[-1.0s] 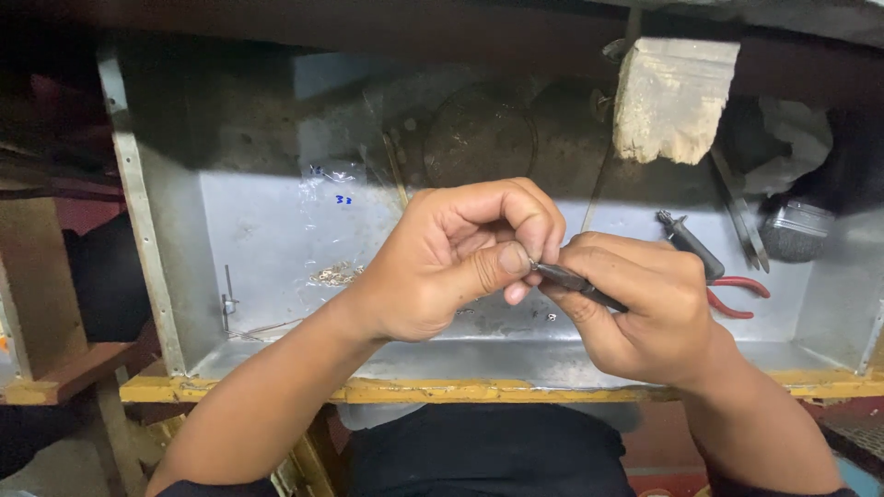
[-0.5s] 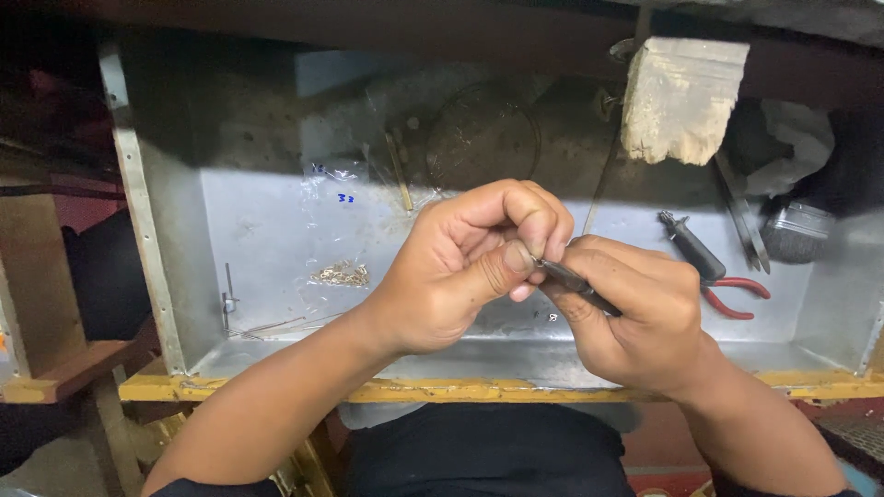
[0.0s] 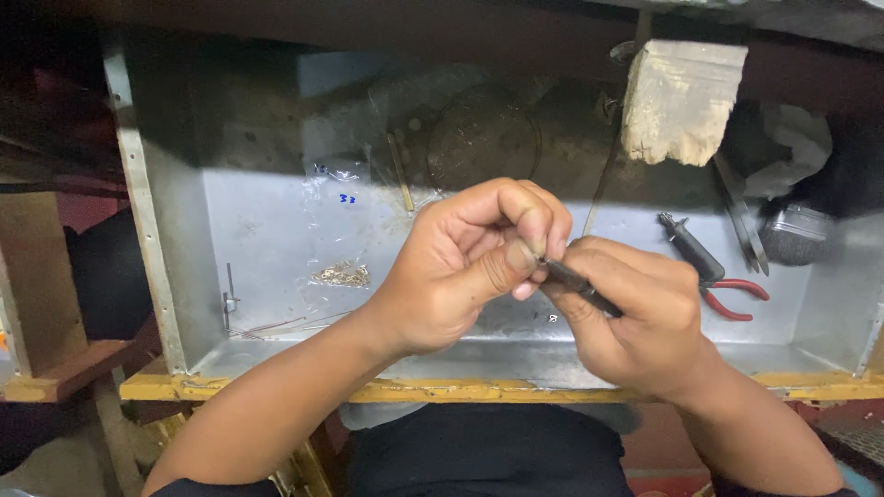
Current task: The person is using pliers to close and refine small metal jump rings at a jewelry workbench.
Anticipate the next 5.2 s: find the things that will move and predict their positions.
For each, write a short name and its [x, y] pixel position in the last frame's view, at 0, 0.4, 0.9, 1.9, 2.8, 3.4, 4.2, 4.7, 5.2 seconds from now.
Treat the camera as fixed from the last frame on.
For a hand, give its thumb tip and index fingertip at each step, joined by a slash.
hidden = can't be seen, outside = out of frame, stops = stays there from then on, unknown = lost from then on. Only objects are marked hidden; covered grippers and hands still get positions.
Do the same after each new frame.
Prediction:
dark metal pliers: [588, 290] [650, 277] [657, 275] [587, 272] [578, 281] [583, 280] [576, 279] [568, 280] [565, 280]
small metal jump ring piece: [540, 258] [565, 238] [576, 250] [553, 243] [553, 243] [552, 236] [551, 234] [545, 227] [543, 218]
left hand: [538, 246]/[536, 255] [555, 243]/[560, 243] [565, 253]/[573, 252] [543, 254]/[533, 257] [545, 257]/[536, 256] [550, 251]/[536, 244] [538, 245]/[539, 238] [531, 235]/[535, 233] [535, 222]/[534, 222]
right hand: [546, 272]/[546, 276] [578, 252]/[589, 246] [592, 243]/[600, 252] [589, 282]/[567, 264] [581, 291]/[554, 277] [581, 288]/[542, 271] [576, 289]/[536, 274] [559, 288]/[535, 285] [547, 296]/[519, 292]

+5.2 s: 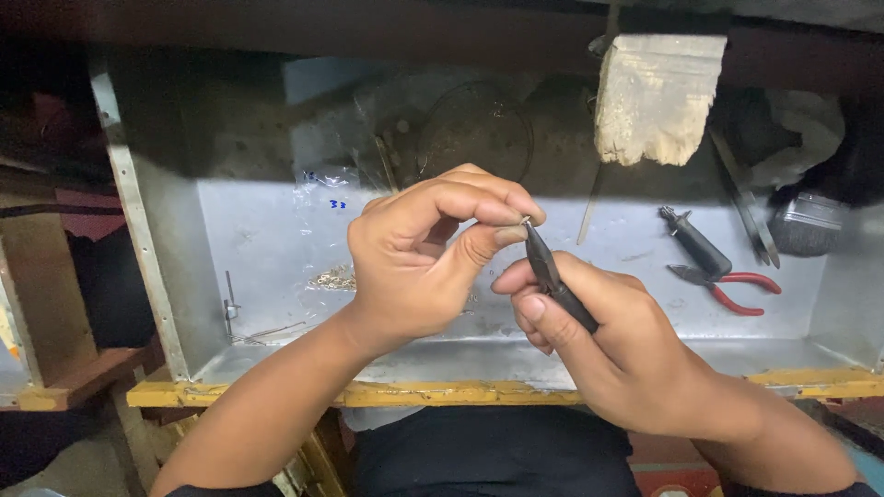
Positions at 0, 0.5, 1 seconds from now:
dark metal pliers: [554, 283] [554, 283] [666, 284]
small metal jump ring piece: [526, 221] [525, 225] [529, 247]
left hand: [513, 227]/[512, 227] [510, 226]/[509, 221] [524, 244]/[516, 238]
right hand: [534, 300]/[508, 295] [530, 293]/[517, 290] [602, 273]/[586, 256]

